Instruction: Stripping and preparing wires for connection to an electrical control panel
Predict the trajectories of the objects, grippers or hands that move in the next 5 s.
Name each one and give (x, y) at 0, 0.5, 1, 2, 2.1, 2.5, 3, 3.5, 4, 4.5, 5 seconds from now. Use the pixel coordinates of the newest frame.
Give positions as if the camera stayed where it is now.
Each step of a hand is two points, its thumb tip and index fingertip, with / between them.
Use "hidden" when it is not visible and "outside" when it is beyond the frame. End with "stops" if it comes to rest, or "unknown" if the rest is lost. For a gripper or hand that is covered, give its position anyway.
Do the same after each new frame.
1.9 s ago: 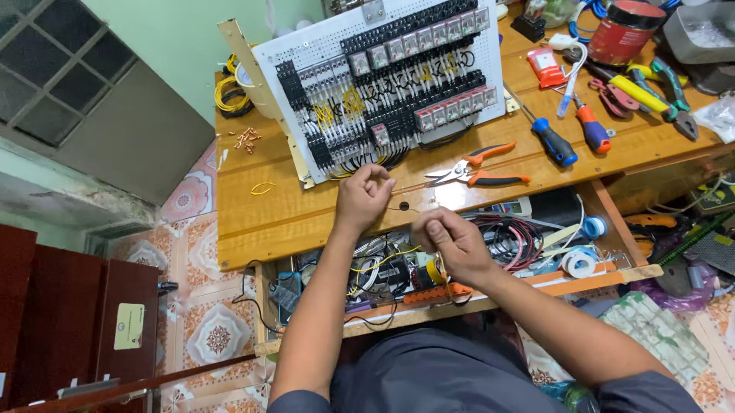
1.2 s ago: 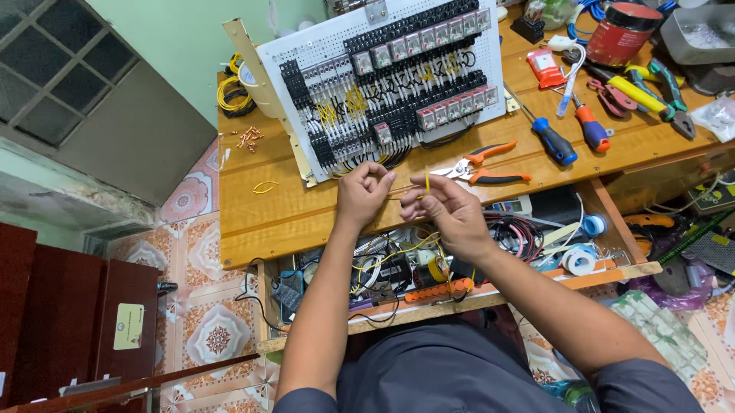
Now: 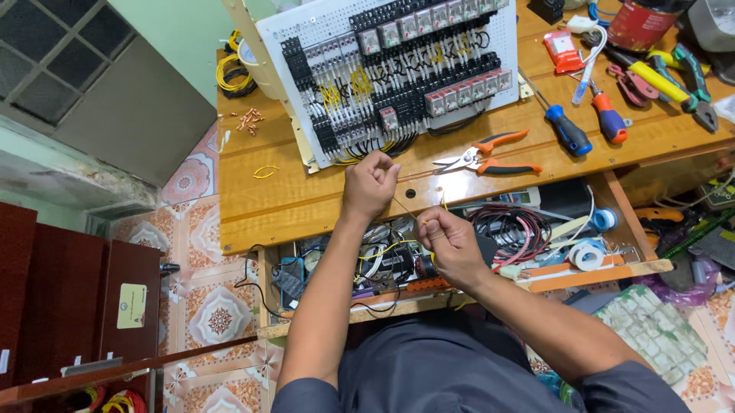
thin yellow wire: (409, 212) (416, 217) (427, 192) (417, 209) (418, 215) (418, 219) (429, 231) (423, 172) (412, 170) (403, 179) (394, 180)
left hand: (397, 169)/(393, 172) (401, 172)/(395, 173) (407, 175)/(400, 177) (404, 175)/(398, 178) (406, 175)/(398, 178) (405, 176)/(397, 179) (411, 178)/(401, 180) (410, 175)/(409, 189) (389, 169)/(384, 175) (390, 171)/(382, 176) (382, 167)/(377, 173)
right hand: (427, 215)/(416, 236) (447, 224)/(436, 247) (454, 193)/(439, 182) (432, 210)/(418, 214) (430, 218)/(417, 224) (440, 227)/(429, 244) (451, 234)/(444, 254) (484, 142)/(473, 140) (453, 159)/(453, 160) (423, 201)/(429, 202) (408, 191)/(413, 208)

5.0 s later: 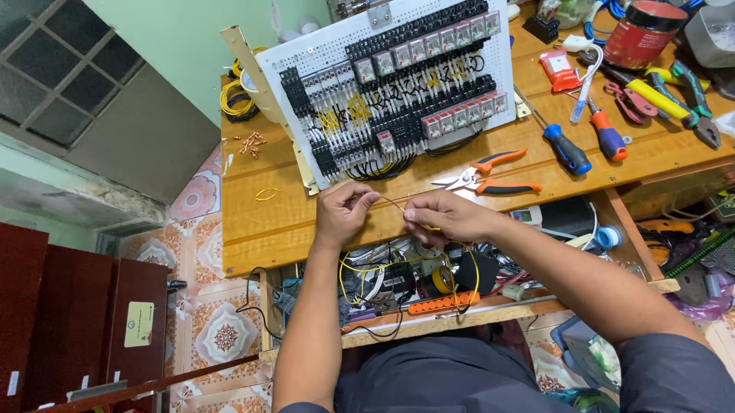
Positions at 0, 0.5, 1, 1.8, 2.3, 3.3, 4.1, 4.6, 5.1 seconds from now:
thin yellow wire: (393, 203) (394, 204) (399, 209) (403, 249) (405, 262) (370, 187) (402, 180) (426, 184) (447, 196)
orange-handled snips: (483, 178) (483, 178) (483, 178) (483, 178) (483, 178) (481, 177) (479, 164) (484, 169) (502, 151)
left hand: (380, 190)/(375, 196) (382, 192)/(373, 195) (390, 199)/(373, 202) (414, 266)/(385, 285) (395, 265)/(382, 260) (356, 198)/(352, 204) (380, 195)/(379, 200) (412, 195)/(408, 202) (454, 221)/(440, 222)
right hand: (406, 214)/(412, 231) (410, 213)/(407, 228) (417, 221)/(408, 233) (413, 237)/(414, 238) (415, 235)/(400, 230) (489, 205)/(479, 159) (475, 181)/(464, 142) (472, 180)/(467, 147) (487, 168)/(487, 143)

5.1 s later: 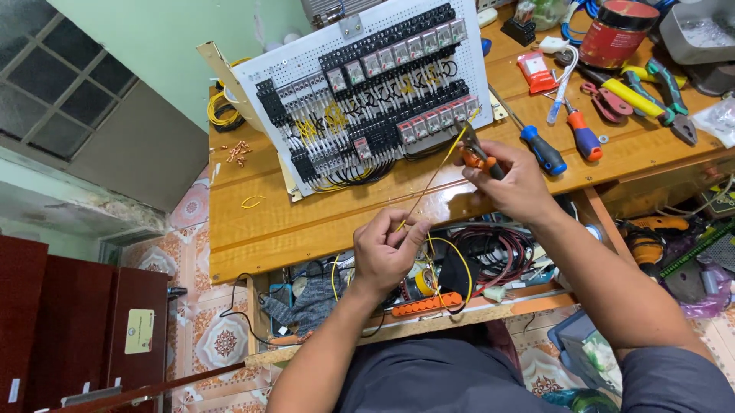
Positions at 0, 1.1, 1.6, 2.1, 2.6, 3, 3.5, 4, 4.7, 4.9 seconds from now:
thin yellow wire: (420, 200) (410, 182) (396, 184) (409, 176) (422, 175) (423, 179) (424, 183) (423, 184) (407, 164) (403, 165)
orange-handled snips: (477, 154) (442, 192) (523, 124) (443, 189) (441, 193) (447, 189) (441, 183) (438, 185) (459, 179) (460, 189)
left hand: (428, 223)/(415, 225) (443, 223)/(405, 217) (420, 197)/(385, 220) (399, 179)/(410, 186) (413, 184)/(421, 194) (459, 213)/(416, 209) (450, 190)/(419, 213) (450, 191)/(416, 216) (411, 177)/(409, 178) (400, 175)/(405, 174)
right hand: (462, 171)/(461, 146) (434, 204)/(422, 174) (495, 142)/(495, 117) (433, 200)/(420, 169) (432, 205)/(420, 177) (436, 212)/(429, 170) (440, 208)/(425, 173) (433, 218)/(420, 176) (464, 193)/(451, 163) (459, 206)/(450, 172)

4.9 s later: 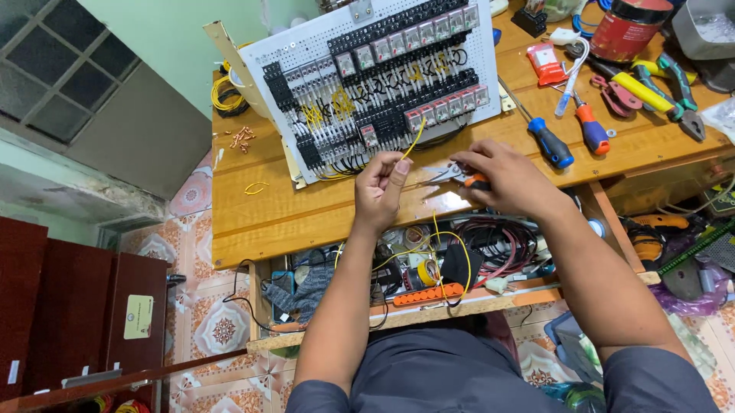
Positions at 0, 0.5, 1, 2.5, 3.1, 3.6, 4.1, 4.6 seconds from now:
thin yellow wire: (409, 150) (434, 170) (438, 175) (394, 151) (428, 165) (430, 168) (424, 174) (445, 170)
orange-handled snips: (466, 176) (458, 181) (458, 181) (452, 174) (445, 181) (446, 179) (448, 179) (463, 167)
left hand: (405, 161)/(410, 160) (425, 175)/(428, 176) (431, 174)/(437, 171) (389, 159)/(400, 165) (420, 174)/(429, 172) (423, 176)/(430, 183) (455, 183)/(428, 179) (435, 190)/(451, 199)
right hand: (463, 194)/(455, 159) (446, 182)/(452, 147) (449, 173)/(450, 169) (448, 191)/(437, 176) (432, 190)/(431, 162) (452, 192)/(439, 161) (446, 192)/(437, 168) (458, 188)/(452, 168)

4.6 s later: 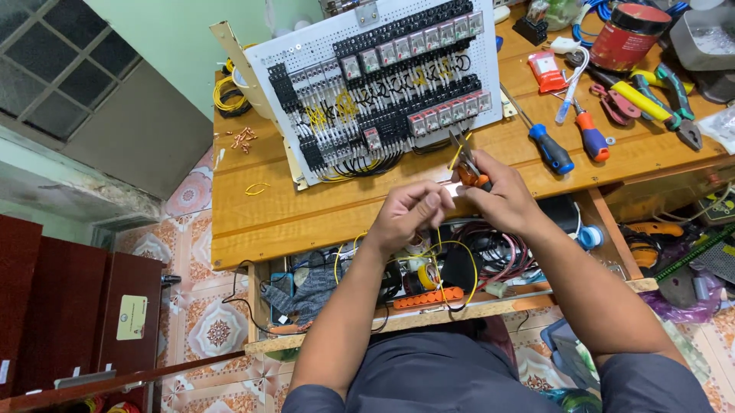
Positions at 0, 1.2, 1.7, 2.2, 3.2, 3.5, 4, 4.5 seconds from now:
thin yellow wire: (449, 172) (448, 174) (440, 178) (421, 168) (446, 178) (445, 181) (445, 173) (434, 172)
orange-handled snips: (469, 169) (465, 177) (542, 136) (473, 177) (461, 193) (462, 194) (461, 191) (503, 156)
left hand: (439, 192)/(454, 201) (481, 234)/(433, 217) (470, 197)/(429, 213) (426, 176)/(432, 207) (444, 189)/(424, 210) (445, 193)/(427, 211) (473, 197)/(432, 216) (457, 189)/(428, 211)
right hand: (460, 191)/(455, 171) (455, 192)/(450, 176) (515, 154)/(521, 126) (469, 190)/(455, 163) (457, 204)/(446, 184) (466, 205)/(451, 186) (449, 205)/(436, 179) (495, 175)/(484, 145)

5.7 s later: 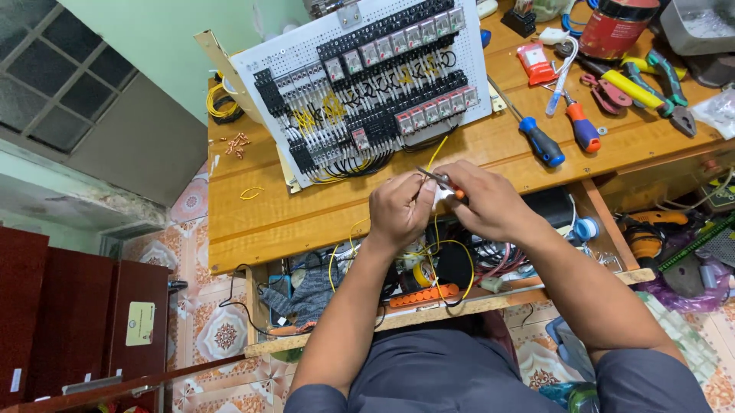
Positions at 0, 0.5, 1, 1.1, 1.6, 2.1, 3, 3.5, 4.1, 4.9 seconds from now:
thin yellow wire: (431, 165) (432, 169) (428, 174) (428, 173) (412, 162) (420, 164) (403, 283) (395, 286) (397, 318) (292, 221)
orange-handled snips: (449, 186) (453, 188) (451, 186) (450, 186) (500, 141) (456, 175) (451, 172) stops
left hand: (431, 182)/(422, 199) (454, 198)/(418, 206) (449, 184)/(415, 208) (451, 185)/(415, 209) (431, 176)/(400, 204) (413, 178)/(395, 203) (391, 289)/(362, 298) (380, 274)/(351, 285) (382, 320)/(349, 324) (280, 234)/(272, 264)
right hand: (449, 202)/(431, 176) (447, 201)/(429, 180) (437, 200)/(427, 180) (435, 197)/(427, 178) (503, 156)/(489, 129) (444, 190)/(440, 153) (418, 296)/(427, 305) (421, 290)/(434, 312) (434, 330)/(456, 337) (359, 209)/(367, 203)

